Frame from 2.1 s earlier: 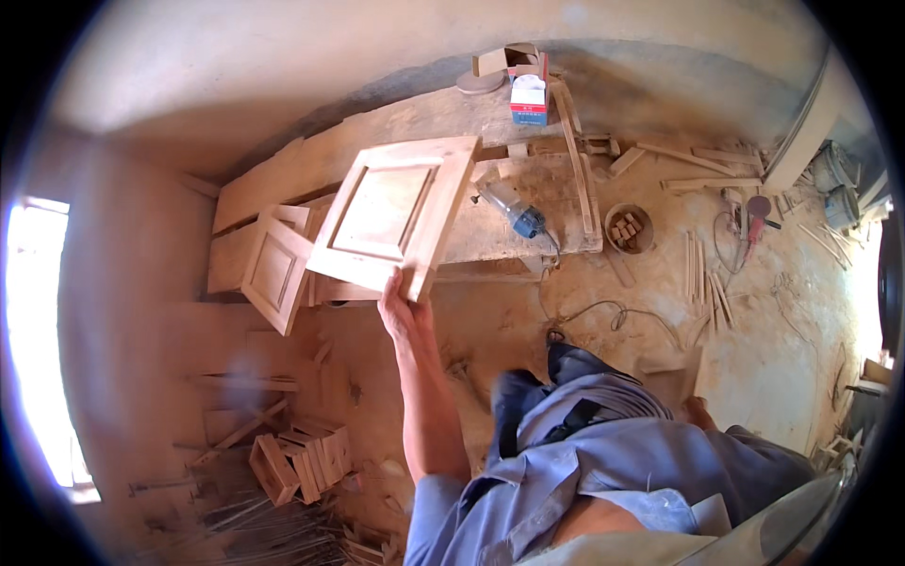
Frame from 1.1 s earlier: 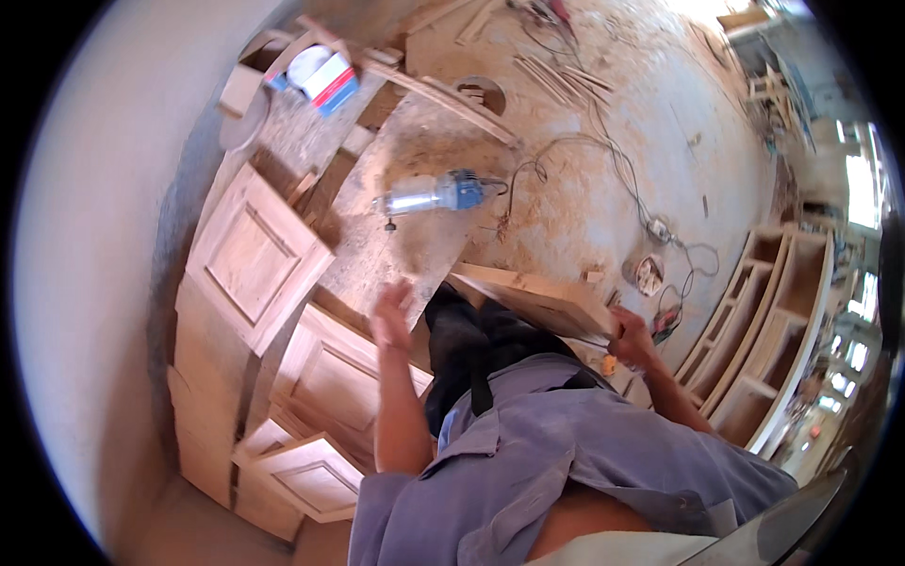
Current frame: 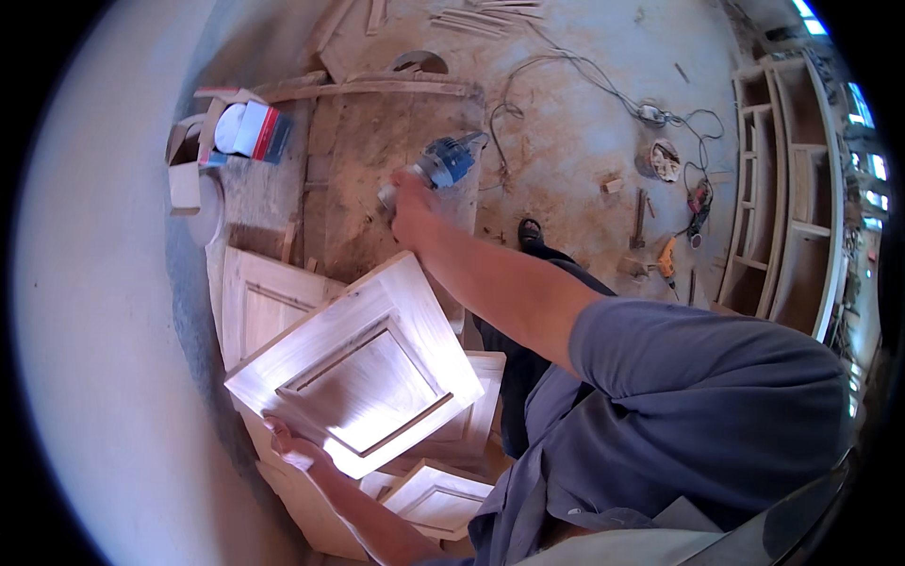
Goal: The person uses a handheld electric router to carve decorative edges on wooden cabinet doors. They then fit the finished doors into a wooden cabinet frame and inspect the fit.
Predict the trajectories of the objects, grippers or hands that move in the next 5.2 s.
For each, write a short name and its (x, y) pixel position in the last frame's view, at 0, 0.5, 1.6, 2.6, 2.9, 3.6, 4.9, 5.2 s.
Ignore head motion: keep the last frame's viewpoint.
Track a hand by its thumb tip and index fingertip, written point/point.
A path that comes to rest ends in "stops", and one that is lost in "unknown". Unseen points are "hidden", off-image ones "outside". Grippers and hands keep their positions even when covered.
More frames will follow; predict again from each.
wooden panel cabinet door: (361, 375) (417, 205) (438, 161) (426, 155) stops
blue handheld electric router: (433, 170) (639, 218) (623, 193) (566, 271) (568, 252) (545, 250) (538, 259) (533, 280)
left hand: (266, 417)/(271, 405) (417, 92)/(389, 113) (525, 224)/(537, 200) (604, 261)/(594, 251) (603, 234)/(597, 224) (570, 214)/(550, 196) (441, 177)/(424, 155) (443, 176)/(424, 154)
right hand: (405, 168)/(404, 182) (635, 219)/(627, 214) (643, 200)/(638, 187) (561, 293)/(583, 272) (560, 267)/(582, 249) (566, 258)/(580, 238) (525, 239)/(535, 218) (507, 257)/(543, 226)

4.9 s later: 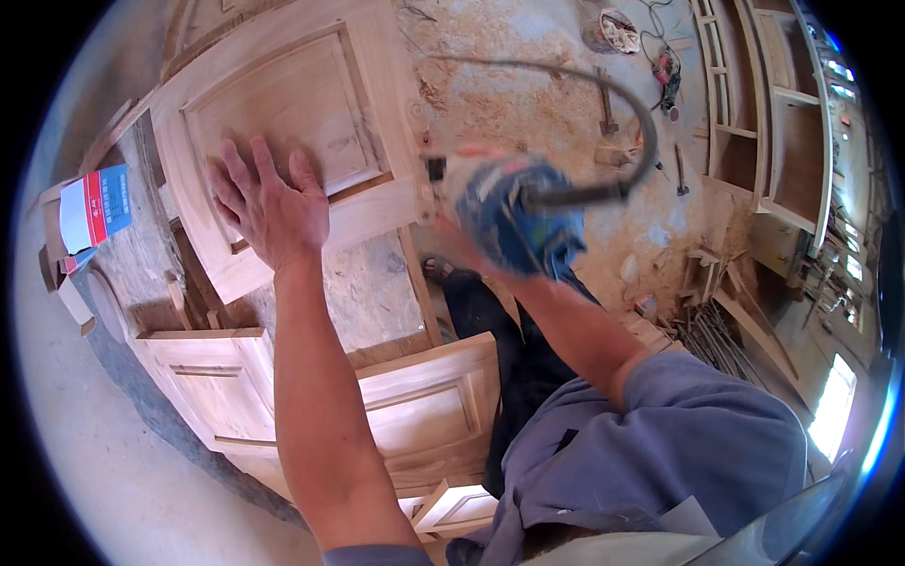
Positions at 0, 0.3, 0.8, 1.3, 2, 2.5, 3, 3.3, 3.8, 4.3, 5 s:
wooden panel cabinet door: (283, 125) (283, 125) (283, 125) (283, 125) (283, 125) (283, 125) (283, 125) (283, 125) (336, 169) (324, 137) (319, 119)
blue handheld electric router: (506, 212) (511, 243) (501, 200) (471, 77) outside outside outside (655, 80) (668, 115) (640, 139) (599, 148)
left hand: (294, 156)/(255, 137) (298, 154)/(256, 134) (300, 152)/(257, 133) (297, 154)/(256, 134) (290, 143)/(247, 125) (284, 134)/(242, 114) (300, 128)/(254, 116) (445, 61)/(398, 25) (486, 244)/(499, 183) (369, 286)/(368, 210) (331, 166)/(291, 137)
right hand: (472, 208)/(480, 162) (450, 253)/(499, 178) (467, 206)/(479, 156) (401, 118)/(404, 106) (371, 5)/outside outside outside (614, 92)/(638, 82) (635, 135)/(656, 119) (606, 171)/(623, 150) (527, 183)/(544, 160)

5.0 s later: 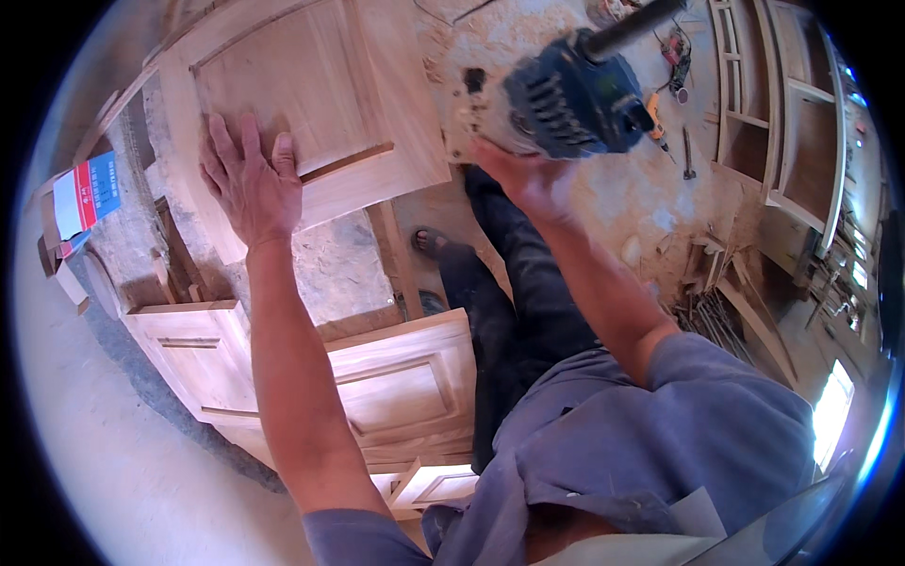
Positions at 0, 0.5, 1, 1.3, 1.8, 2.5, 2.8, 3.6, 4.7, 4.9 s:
blue handheld electric router: (559, 103) (490, 142) (501, 203) (499, 150) (479, 30) outside outside outside outside outside
left hand: (285, 136)/(248, 111) (289, 126)/(252, 102) (289, 125)/(250, 101) (291, 125)/(250, 100) (286, 119)/(246, 94) (271, 105)/(235, 85) (271, 96)/(235, 76) (283, 118)/(245, 94) (291, 114)/(249, 86) (271, 114)/(226, 100)
right hand: (475, 142)/(495, 118) (425, 164)/(435, 127) (464, 198)/(497, 133) (458, 115)/(437, 97) (400, 68)/(402, 54) outside outside (393, 29)/outside outside outside

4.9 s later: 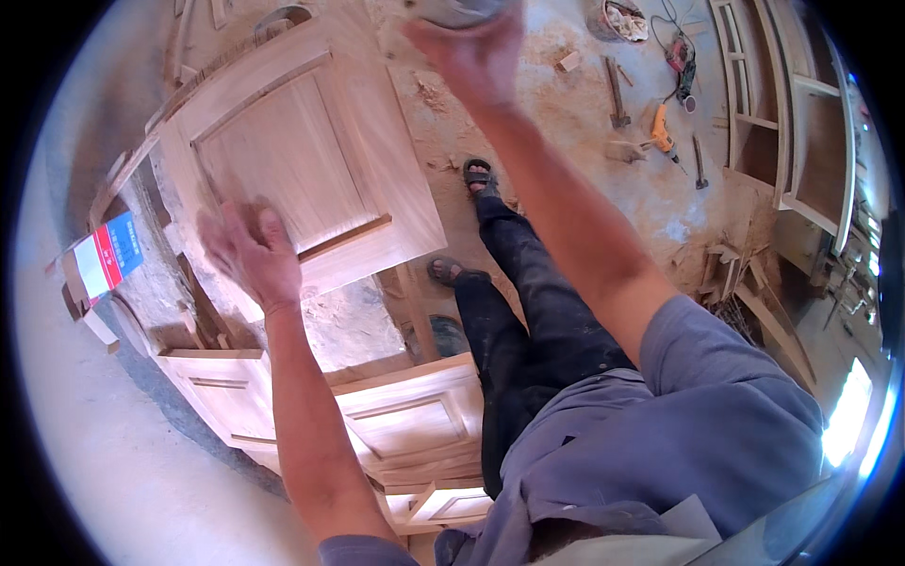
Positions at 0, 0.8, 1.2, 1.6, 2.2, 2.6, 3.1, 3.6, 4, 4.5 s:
wooden panel cabinet door: (286, 163) (287, 239) (267, 173) (265, 166) (265, 166) (265, 166) (265, 166) (265, 166) (265, 166) (333, 196)
blue handheld electric router: (460, 10) (608, 166) (576, 150) (489, 141) (405, 106) (393, 5) outside outside (614, 13) (701, 144)
left hand: (270, 211)/(227, 199) (295, 321)/(262, 342) (292, 268)/(258, 306) (216, 180)/(178, 177) (214, 161)/(181, 160) (211, 156)/(179, 157) unknown
right hand: (416, 26)/outside (567, 202)/(589, 174) (524, 193)/(554, 150) (402, 163)/(437, 102) (341, 121)/(375, 57) (318, 55)/(330, 12) (303, 5)/outside outside (549, 35)/(564, 30) (663, 161)/(676, 150)

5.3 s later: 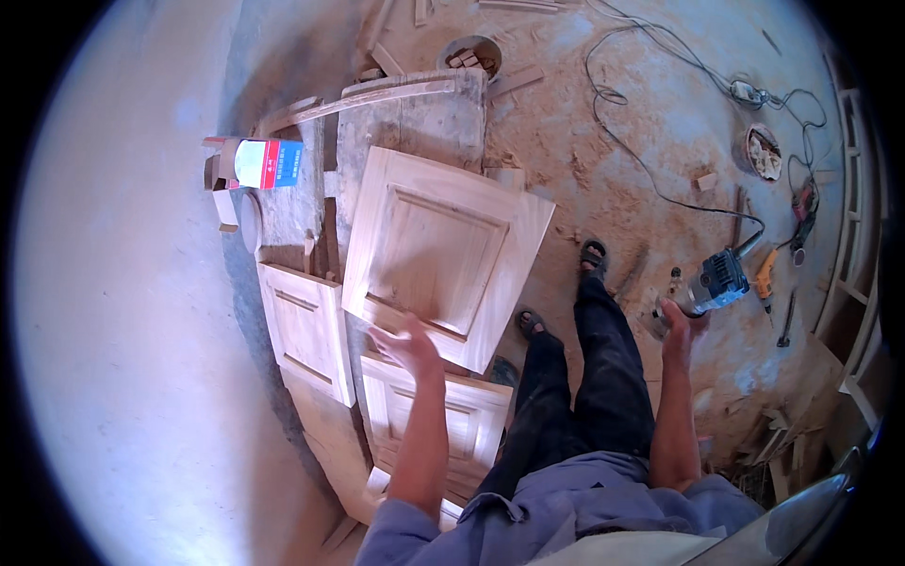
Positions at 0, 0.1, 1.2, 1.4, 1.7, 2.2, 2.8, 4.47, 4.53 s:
wooden panel cabinet door: (437, 260) (440, 259) (419, 187) stops
blue handheld electric router: (710, 284) (709, 281) (630, 231) (576, 227) (524, 225) (499, 315) (519, 287) (457, 51) (462, 42)
left hand: (409, 318)/(371, 318) (393, 307)/(371, 317) (390, 200)/(369, 185) (402, 201)/(381, 181) (397, 205)/(376, 187) (398, 203)/(377, 187) unknown
right hand: (667, 302)/(690, 289) (665, 298)/(688, 284) (579, 259)/(598, 243) (516, 253)/(533, 225) (479, 249)/(481, 225) (494, 301)/(505, 270) (506, 252)/(507, 231) (430, 73)/(463, 36) (436, 66)/(471, 31)

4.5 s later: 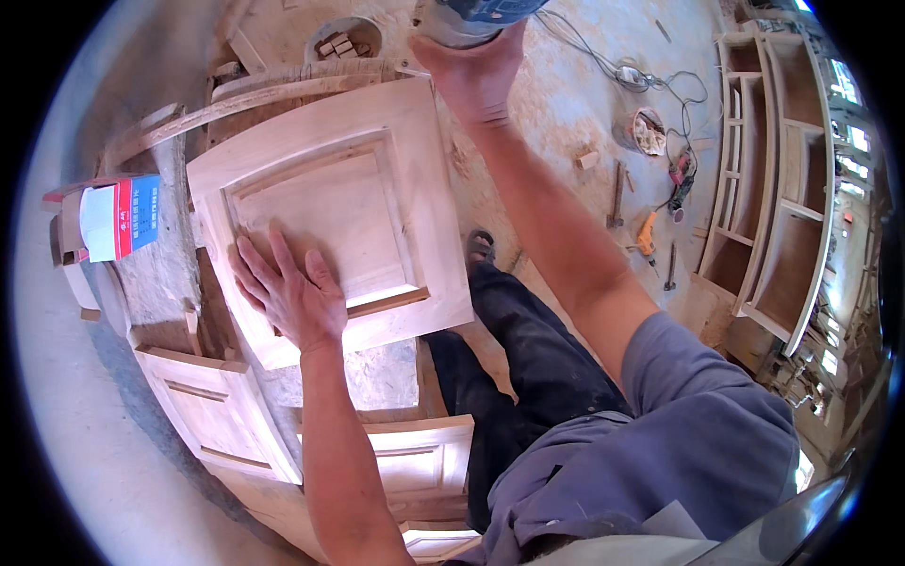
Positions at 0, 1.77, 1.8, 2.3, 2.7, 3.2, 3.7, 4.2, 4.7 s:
wooden panel cabinet door: (325, 222) (325, 222) (325, 222) (325, 222) (325, 222) (325, 222) (325, 222) (325, 222) (342, 233)
blue handheld electric router: (474, 16) (600, 280) (596, 281) (521, 308) (524, 376) (528, 289) (519, 140) (519, 9) (695, 241)
left hand: (312, 251)/(271, 228) (373, 278)/(344, 247) (375, 276)/(346, 246) (375, 270)/(345, 242) (374, 270)/(344, 242) (375, 265)/(343, 236) (371, 257)/(337, 225) (368, 249)/(333, 217) (370, 341)/(338, 339)
right hand: (425, 42)/(487, 4) (552, 312)/(573, 276) (546, 311)/(568, 275) (468, 324)/(485, 294) (493, 368)/(521, 329) (471, 296)/(487, 272) (459, 176)/(496, 136) (474, 35)/(526, 9) (658, 263)/(668, 248)

